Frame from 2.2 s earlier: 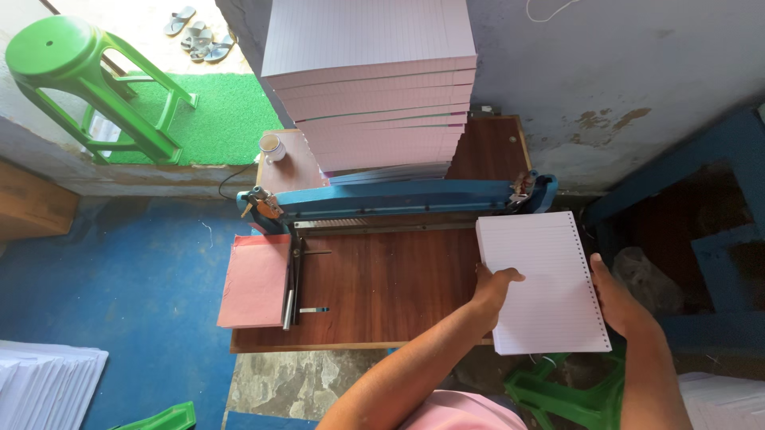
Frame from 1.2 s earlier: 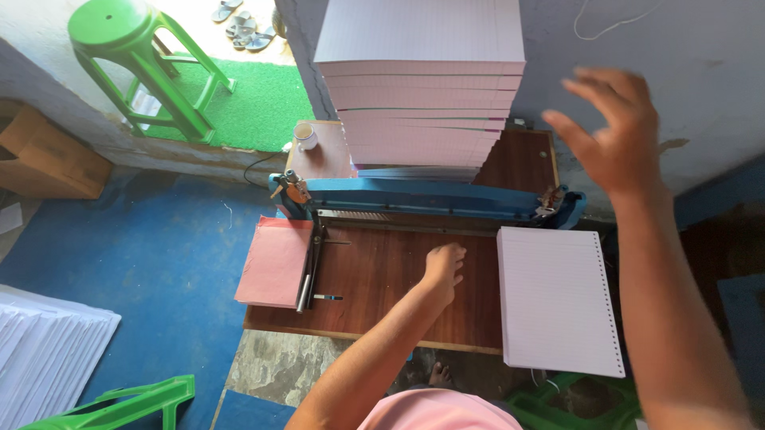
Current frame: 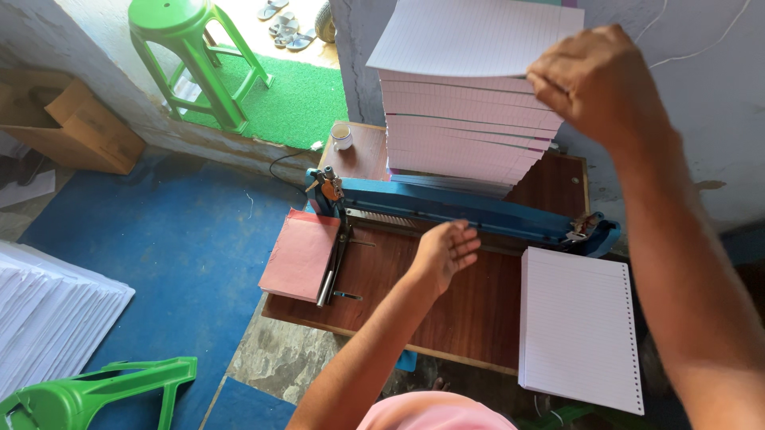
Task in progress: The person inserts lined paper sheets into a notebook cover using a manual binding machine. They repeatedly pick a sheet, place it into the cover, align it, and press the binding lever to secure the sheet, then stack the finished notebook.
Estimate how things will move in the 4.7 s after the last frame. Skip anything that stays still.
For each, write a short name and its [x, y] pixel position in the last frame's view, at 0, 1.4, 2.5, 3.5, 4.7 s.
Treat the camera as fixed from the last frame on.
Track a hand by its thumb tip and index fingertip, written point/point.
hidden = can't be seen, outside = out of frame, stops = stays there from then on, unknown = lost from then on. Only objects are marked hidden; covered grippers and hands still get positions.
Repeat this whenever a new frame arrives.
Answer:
lined sheets with teal back cover: [476, 36] [488, 87] [462, 113] [418, 282] [415, 259]
left hand: [458, 225]/[467, 222] [426, 111]/[440, 126] [392, 166]/[405, 175] [383, 306]/[390, 316] [384, 272]/[394, 279]
right hand: [532, 83]/[540, 74] [574, 128]/[565, 141] [540, 185]/[533, 190] [468, 323]/[465, 334] [467, 289]/[468, 282]

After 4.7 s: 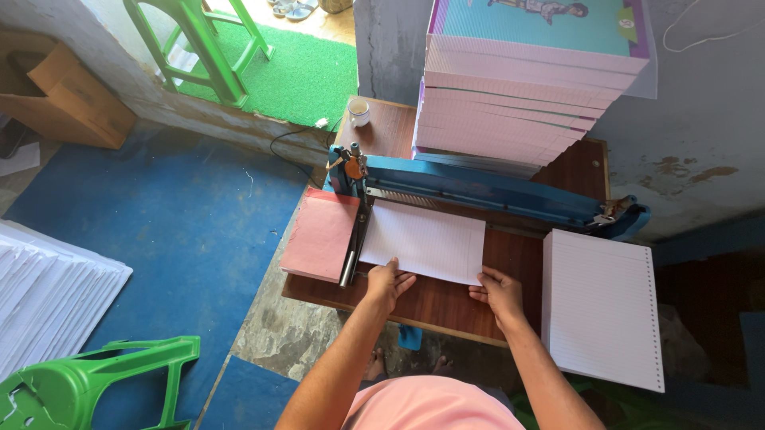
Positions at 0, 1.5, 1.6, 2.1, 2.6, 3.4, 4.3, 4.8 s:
lined sheets with teal back cover: [424, 241] [426, 242] [425, 242] [425, 242] [425, 241] [434, 257] [492, 232] [550, 286]
left hand: [395, 254]/[404, 261] [403, 261]/[404, 264] [402, 261]/[403, 265] [401, 261]/[403, 265] [395, 267]/[403, 264] [415, 292]/[427, 273] [435, 220]/[439, 211] [502, 274]/[496, 271]
right hand: [478, 272]/[478, 265] [481, 270]/[481, 264] [481, 270]/[481, 264] [481, 272]/[479, 264] [477, 270]/[480, 264] [481, 295]/[483, 293] [520, 260]/[516, 253] [591, 301]/[587, 301]

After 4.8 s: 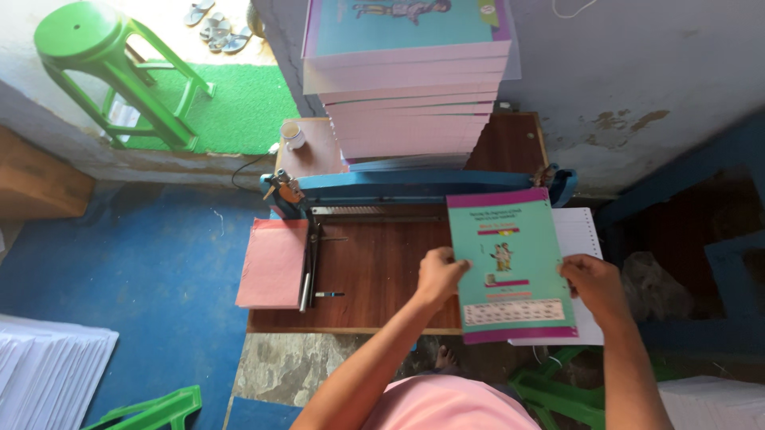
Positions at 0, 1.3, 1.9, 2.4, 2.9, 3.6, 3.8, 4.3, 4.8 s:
lined sheets with teal back cover: [509, 264] [548, 276] [553, 275] [557, 276] stops
lined sheets with teal front cover: [408, 23] [408, 23] [408, 23] [408, 23] [408, 23] [407, 6] [408, 6] stops
left hand: [467, 262]/[463, 259] [518, 279]/[489, 264] [530, 286]/[509, 277] [499, 270]/[471, 268] [449, 251]/[440, 245] [432, 258]/[427, 254] stops
right hand: [561, 268]/[558, 269] [590, 271]/[595, 277] [599, 245]/[579, 261] [608, 191]/[622, 186] [452, 121]/[451, 86] [438, 56]/[437, 45] [435, 58]/[437, 42] [445, 60]/[443, 46] [450, 59]/[447, 45]

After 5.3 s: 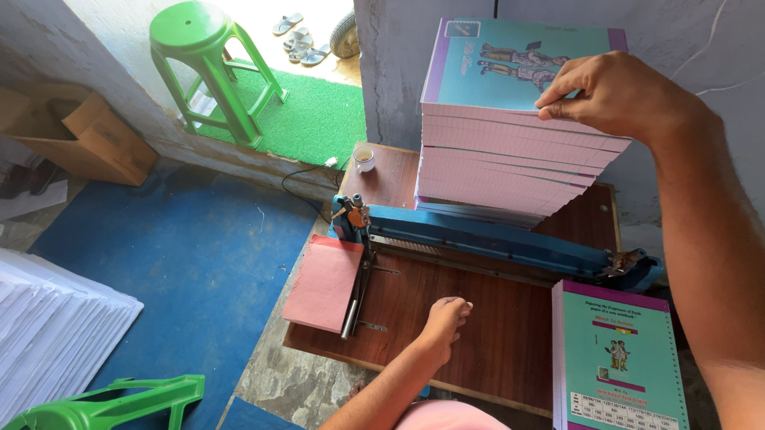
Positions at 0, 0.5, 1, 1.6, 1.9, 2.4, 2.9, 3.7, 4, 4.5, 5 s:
lined sheets with teal front cover: [526, 66] [527, 66] [526, 63] [535, 109] [537, 121] [536, 129] [542, 242] [468, 290] stops
left hand: [469, 305]/[465, 301] [467, 304]/[466, 301] [462, 298]/[466, 298] [438, 146]/[423, 98] [429, 138]/[450, 123] [429, 142]/[445, 125] [409, 208]/[417, 199] [404, 277]/[405, 262] [406, 276]/[411, 269] [404, 273]/[407, 266] [403, 273]/[409, 273]
right hand: [546, 116]/[546, 106] [549, 114]/[548, 103] [554, 87]/[559, 94] [563, 143]/[564, 148] [566, 168]/[571, 167] [621, 175]/[635, 160] [657, 250]/[661, 237] [532, 304]/[537, 281] [533, 294]/[526, 288] [531, 296]/[527, 286] [534, 292]/[531, 292]

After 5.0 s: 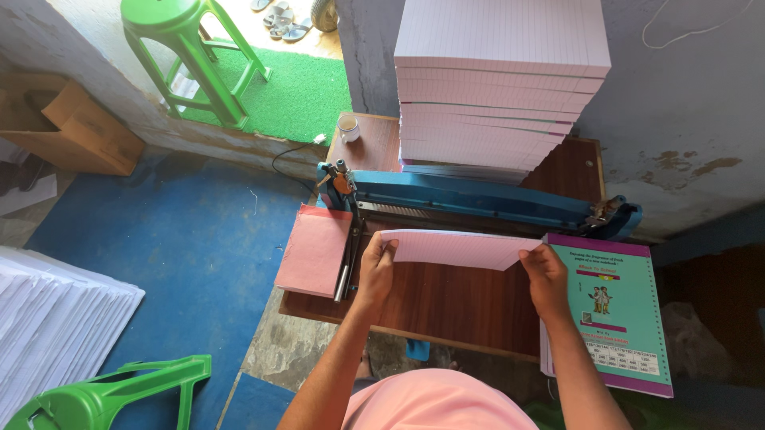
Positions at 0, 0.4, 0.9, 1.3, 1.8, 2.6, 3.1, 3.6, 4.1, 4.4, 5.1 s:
lined sheets with teal front cover: [458, 248] [457, 249] [459, 255] [459, 253] [449, 269] [442, 256] [430, 255] [418, 254] stops
left hand: [394, 241]/[400, 241] [395, 241]/[400, 239] [394, 249]/[399, 243] [385, 259]/[401, 248] [384, 282]/[395, 273] [387, 274]/[378, 261] [385, 280]/[389, 277] [382, 275]/[383, 275] [392, 274]/[390, 284] [391, 267]/[389, 284] [386, 265]/[390, 278]
right hand: [523, 252]/[521, 253] [527, 258]/[521, 254] [534, 253]/[528, 254] [532, 265]/[527, 261] [513, 287]/[511, 285] [495, 267]/[493, 266] [484, 268]/[483, 263] [472, 266]/[470, 261] [470, 257]/[469, 258] [462, 254]/[460, 258] [465, 251]/[460, 251]

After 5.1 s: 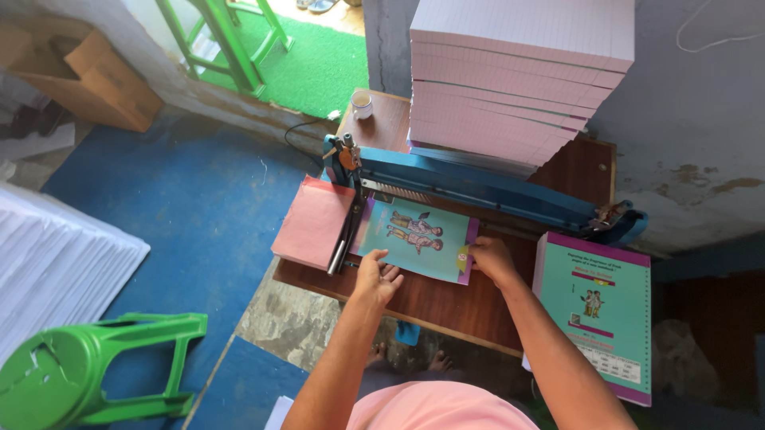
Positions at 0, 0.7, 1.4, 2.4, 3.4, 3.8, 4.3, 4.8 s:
lined sheets with teal front cover: [416, 238] [423, 238] [425, 237] [426, 237] [425, 245] [434, 236] [488, 215] [508, 266]
left hand: [385, 246]/[388, 260] [400, 249]/[396, 256] [401, 252]/[397, 260] [402, 250]/[399, 259] [417, 285]/[433, 263] [422, 258]/[437, 241] [441, 213]/[447, 203] [467, 249]/[468, 247]
right hand: [464, 242]/[460, 241] [476, 240]/[475, 237] [477, 240]/[477, 237] [477, 242]/[478, 244] [477, 269]/[475, 267] [506, 247]/[498, 250] [506, 243]/[503, 232] [561, 284]/[559, 280]

